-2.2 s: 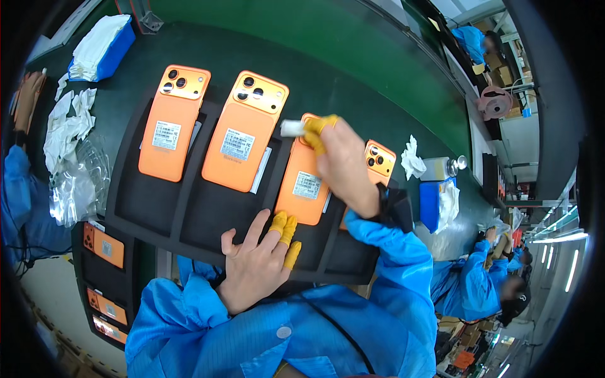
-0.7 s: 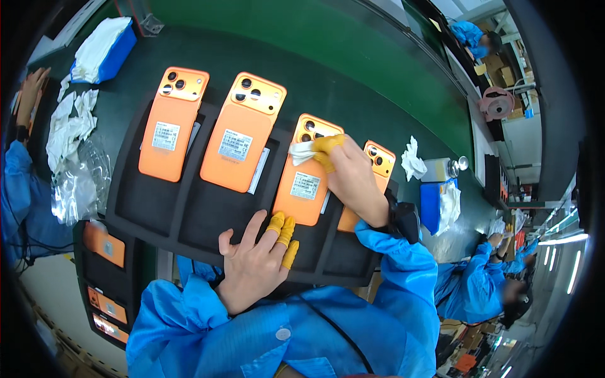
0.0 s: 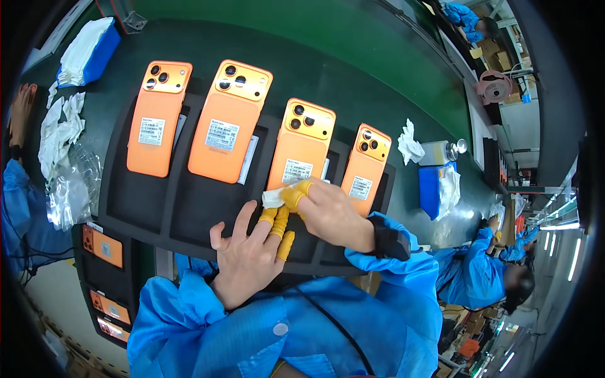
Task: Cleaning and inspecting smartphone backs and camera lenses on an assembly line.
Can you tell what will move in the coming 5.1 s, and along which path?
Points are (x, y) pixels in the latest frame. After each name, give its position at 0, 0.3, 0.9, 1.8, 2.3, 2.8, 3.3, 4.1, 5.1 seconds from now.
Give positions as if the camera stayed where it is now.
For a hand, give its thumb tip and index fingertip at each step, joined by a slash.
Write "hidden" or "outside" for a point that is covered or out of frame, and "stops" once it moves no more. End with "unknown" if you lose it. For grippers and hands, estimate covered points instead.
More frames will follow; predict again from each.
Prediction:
folded white cleaning wipe: (273, 198) (297, 146) (264, 193) (224, 109) (226, 79) (236, 109) (220, 76) (226, 173) (220, 195)
left hand: (281, 239)/(271, 232) (281, 234)/(272, 227) (267, 251)/(265, 234) (248, 226)/(243, 210) (239, 231)/(239, 216) (240, 229)/(239, 222) (238, 226)/(237, 214) (238, 229)/(236, 219) (228, 233)/(220, 228)
right hand: (302, 192)/(296, 184) (314, 160)/(312, 148) (292, 192)/(286, 186) (259, 115)/(246, 104) (253, 88)/(246, 77) (266, 115)/(255, 104) (250, 83)/(240, 74) (258, 176)/(246, 167) (245, 196)/(236, 191)

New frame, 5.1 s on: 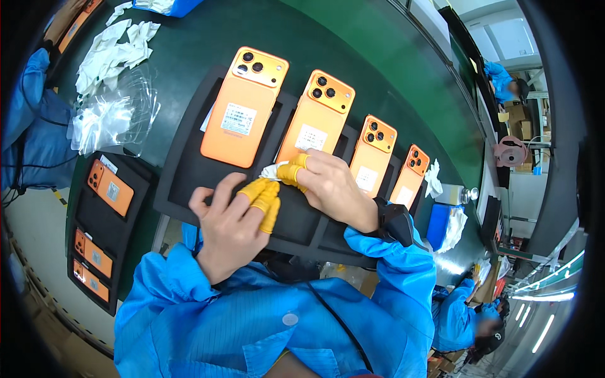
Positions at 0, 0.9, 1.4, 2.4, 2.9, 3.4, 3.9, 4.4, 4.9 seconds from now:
folded white cleaning wipe: (272, 172) (232, 72) (231, 65) (245, 61) (225, 73) (205, 70) (220, 75) (210, 81) (203, 79)
left hand: (268, 211)/(264, 203) (236, 211)/(236, 203) (234, 212)/(232, 207) (236, 208)/(232, 204) (218, 200)/(215, 182) (221, 187)/(216, 172) (224, 187)/(217, 174) stops
right hand: (296, 181)/(290, 173) (255, 77)/(251, 68) (256, 71)/(252, 62) (269, 71)/(270, 61) (244, 86)/(242, 72) (214, 76)/(216, 67) (236, 91)/(235, 76) (222, 92)/(224, 80) (214, 88)/(218, 79)

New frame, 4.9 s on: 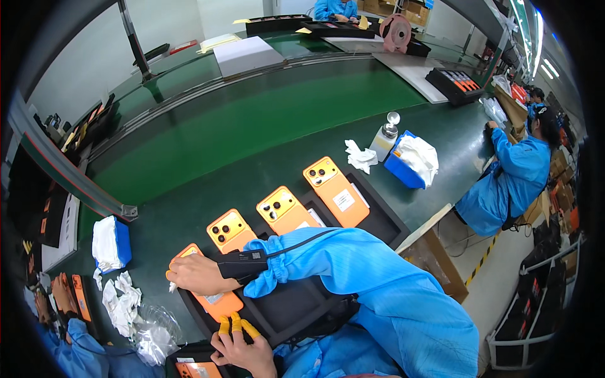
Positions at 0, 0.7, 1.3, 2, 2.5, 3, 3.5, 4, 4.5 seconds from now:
folded white cleaning wipe: (173, 285) (173, 287) (183, 274) (190, 248) (198, 272) (205, 272) (185, 280) (238, 326) (355, 181)
left hand: (242, 322)/(233, 319) (246, 331)/(233, 325) (257, 327)/(250, 325) (259, 325)/(255, 327) (259, 326)/(253, 325) (257, 325)/(253, 327) (252, 323)/(248, 327) (254, 335)/(244, 331) (217, 324)/(217, 335)
right hand: (182, 284)/(178, 278) (179, 282)/(176, 279) (197, 265)/(185, 264) (206, 246)/(196, 243) (215, 267)/(202, 265) (222, 266)/(210, 264) (201, 274)/(190, 273) (249, 317)/(239, 319) (375, 191)/(372, 180)

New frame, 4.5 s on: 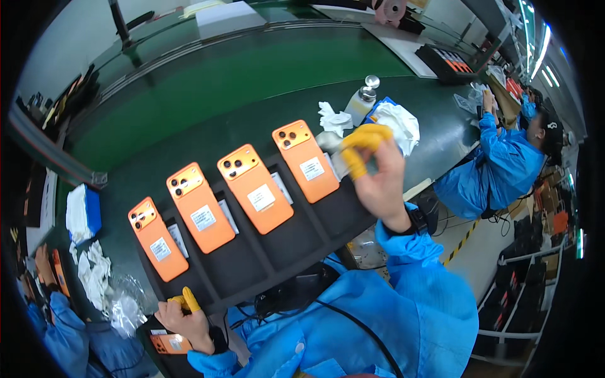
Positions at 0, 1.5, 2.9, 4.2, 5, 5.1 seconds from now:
folded white cleaning wipe: (330, 143) hidden (359, 141) stops
white cleaning cloth: hidden (357, 119) (293, 178) (307, 157) (305, 160) (312, 161)
left hand: (184, 291)/(183, 303) (165, 179)/(169, 136) (284, 190)/(267, 170) (331, 265)/(322, 247) (319, 271)/(322, 253) (320, 271)/(323, 253)
right hand: (350, 154)/(347, 141) (369, 121)/(363, 104) (303, 154)/(282, 153) (316, 173)/(308, 161) (320, 176)/(305, 163) (323, 176)/(310, 164)

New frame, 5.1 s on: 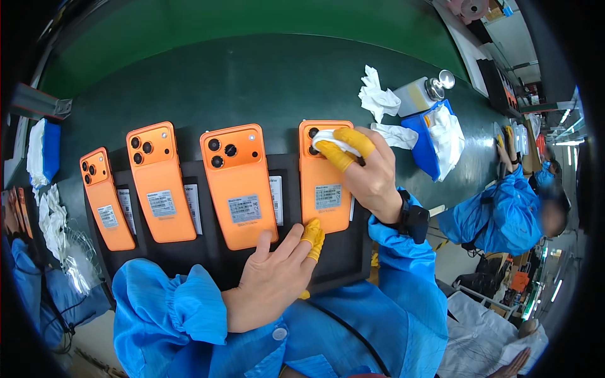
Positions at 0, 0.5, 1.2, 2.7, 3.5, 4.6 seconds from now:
white cleaning cloth: (331, 140) (331, 145) hidden (324, 149) (336, 134) (355, 127)
left hand: (296, 273)/(305, 253) (293, 277)/(307, 249) (283, 280)/(309, 227) (295, 273)/(301, 256) (292, 274)/(300, 255) (293, 279)/(299, 255)
right hand: (337, 163)/(329, 144) (336, 172)/(328, 159) (304, 152)/(305, 140) (335, 170)/(326, 156) (338, 155)/(332, 143) (359, 143)/(352, 131)

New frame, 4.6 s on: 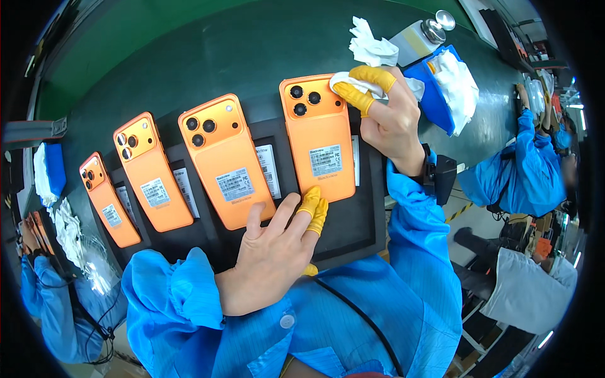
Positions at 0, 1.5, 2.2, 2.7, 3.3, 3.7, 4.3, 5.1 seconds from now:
white cleaning cloth: (350, 82) (233, 115) (234, 131) (240, 109) (239, 116) (246, 101) (267, 116) (162, 124)
left hand: (303, 255)/(307, 228) (270, 258)/(265, 248) (271, 265)/(261, 256) (268, 264)/(260, 258) (265, 264)/(257, 262) (265, 263)/(256, 260) (274, 275)/(266, 266) (226, 273)/(213, 253)
right hand: (358, 100)/(346, 86) (253, 133)/(234, 120) (262, 146)/(242, 138) (264, 127)/(239, 118) (262, 133)/(239, 123) (269, 118)/(244, 105) (290, 136)/(262, 121) (187, 133)/(167, 128)

